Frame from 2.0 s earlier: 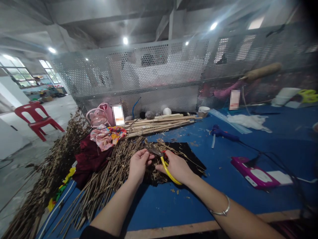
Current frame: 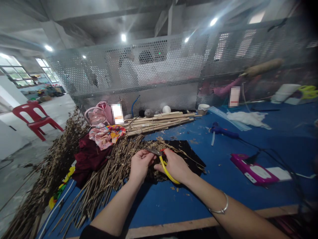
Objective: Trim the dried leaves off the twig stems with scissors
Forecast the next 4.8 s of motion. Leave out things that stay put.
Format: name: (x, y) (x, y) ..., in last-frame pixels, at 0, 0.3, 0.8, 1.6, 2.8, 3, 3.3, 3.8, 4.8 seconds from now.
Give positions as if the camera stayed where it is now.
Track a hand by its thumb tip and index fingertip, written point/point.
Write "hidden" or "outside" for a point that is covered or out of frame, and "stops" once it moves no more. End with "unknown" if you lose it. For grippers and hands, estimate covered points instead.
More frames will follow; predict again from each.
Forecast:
yellow and red handled scissors: (161, 158) (162, 158) (161, 159) (162, 159) (161, 158) (161, 159) (167, 155) (182, 151) (162, 147)
long thin twig with leafy tip: (188, 157) (188, 157) (188, 157) (188, 157) (188, 157) (188, 157) (188, 157) (181, 153) (154, 146)
left hand: (155, 152)/(153, 153) (155, 152)/(153, 152) (154, 152)/(153, 154) (152, 151)/(151, 151) (152, 152)/(153, 154) (151, 152)/(152, 153) (148, 151)/(148, 151) (150, 153)/(152, 150) (154, 153)/(153, 148)
right hand: (156, 165)/(163, 157) (156, 164)/(162, 158) (155, 165)/(162, 158) (156, 164)/(163, 157) (156, 165)/(163, 159) (156, 164)/(165, 163) (163, 160)/(170, 159) (189, 157)/(186, 152) (153, 156)/(155, 153)

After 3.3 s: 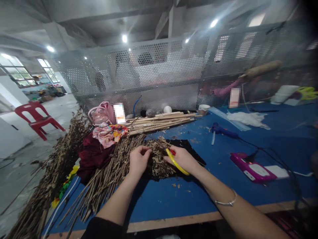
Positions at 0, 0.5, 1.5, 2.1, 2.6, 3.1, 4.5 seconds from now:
yellow and red handled scissors: (169, 153) (183, 150) (164, 145) (163, 129) (175, 132) (166, 140) (163, 143)
long thin twig with leafy tip: (189, 156) (182, 151) (157, 143) (160, 129) (148, 131) (148, 134) (156, 149)
left hand: (151, 149)/(151, 149) (153, 151)/(154, 148) (157, 151)/(155, 146) (162, 153)/(162, 154) (158, 149)/(157, 151) stops
right hand: (165, 157)/(172, 157) (191, 155)/(188, 151) (156, 153)/(158, 151) (156, 133)/(159, 134) (163, 136)/(168, 136) (156, 151)/(161, 146) (156, 156)/(161, 151)

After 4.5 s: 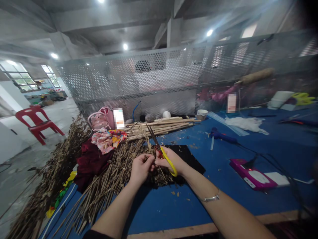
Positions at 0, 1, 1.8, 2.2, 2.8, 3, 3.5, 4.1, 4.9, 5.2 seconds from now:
yellow and red handled scissors: (161, 149) (158, 154) (162, 149) (162, 153) (161, 153) (162, 150) (163, 154) (172, 148) (170, 150) (169, 151)
long thin twig with leafy tip: (154, 156) (149, 151) (153, 150) (149, 151) (152, 151) stops
left hand: (155, 156)/(154, 158) (142, 149)/(142, 148) (147, 151)/(145, 147) (137, 147)/(141, 146) (147, 151)/(146, 149) (145, 150)/(144, 148) (140, 147)/(141, 150) (144, 149)/(145, 152) (141, 147)/(140, 149) (143, 149)/(142, 150)
right hand: (154, 163)/(159, 157) (158, 169)/(157, 162) (161, 162)/(162, 156) (163, 169)/(163, 162) (159, 166)/(161, 159) (161, 164)/(163, 157) (164, 170)/(165, 163) (177, 163)/(173, 156) (172, 166)/(170, 159) (172, 167)/(170, 160)

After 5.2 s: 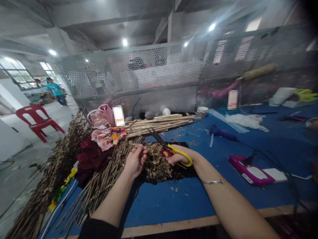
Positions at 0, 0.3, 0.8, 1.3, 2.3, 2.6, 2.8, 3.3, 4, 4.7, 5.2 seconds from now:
yellow and red handled scissors: (167, 147) (172, 144) (174, 143) (174, 143) (182, 137) (183, 138) (184, 137) (182, 135) (173, 138) (161, 149) (157, 153)
long thin twig with leafy tip: (152, 147) (154, 147) (154, 148) (154, 148) (159, 147) (162, 148) (163, 149) (160, 145) (152, 140) (156, 172) (154, 176)
left hand: (142, 146)/(142, 147) (141, 148)/(139, 144) (142, 145)/(140, 148) (140, 146)/(138, 144) (146, 149)/(147, 153) (148, 152)/(149, 154) (149, 157)/(152, 158) (145, 150)/(146, 147) (140, 145)/(141, 142) (149, 149)/(151, 147) (153, 152)/(156, 153)
right hand: (170, 163)/(168, 157) (174, 159)/(173, 153) (176, 158)/(175, 153) (177, 158)/(174, 153) (181, 150)/(179, 144) (184, 151)/(181, 145) (185, 150)/(182, 145) (179, 148)/(179, 142) (168, 150)/(170, 145) (155, 158)/(162, 154) (150, 163)/(156, 155)

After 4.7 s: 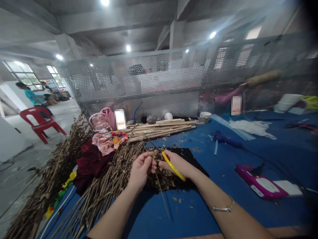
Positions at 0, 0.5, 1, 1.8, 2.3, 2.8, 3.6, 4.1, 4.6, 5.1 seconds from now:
long thin twig with leafy tip: (158, 181) (156, 185) (155, 181) (153, 178) (154, 177) (153, 175) (156, 177) (155, 176) stops
left hand: (152, 156)/(153, 154) (156, 159)/(158, 160) (155, 158)/(156, 158) (154, 157)/(154, 160) (153, 157)/(154, 158) (153, 156)/(154, 156) (157, 161)/(158, 161) (157, 160)/(157, 160) (156, 160)/(156, 159) (156, 159)/(156, 158)
right hand: (158, 166)/(164, 161) (152, 171)/(159, 162) (153, 169)/(160, 163) (154, 173)/(160, 162) (156, 172)/(163, 162) (156, 167)/(163, 160) (159, 163)/(168, 161) (158, 167)/(164, 157) (154, 167)/(162, 159) (154, 169)/(160, 158)

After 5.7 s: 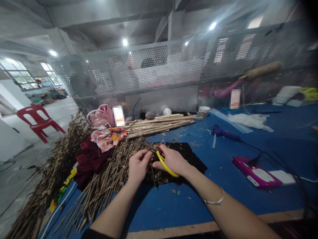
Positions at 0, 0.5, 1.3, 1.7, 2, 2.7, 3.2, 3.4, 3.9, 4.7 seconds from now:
long thin twig with leafy tip: (152, 170) (152, 170) (153, 168) (152, 167) (151, 165) (150, 164) (153, 161) (154, 160) stops

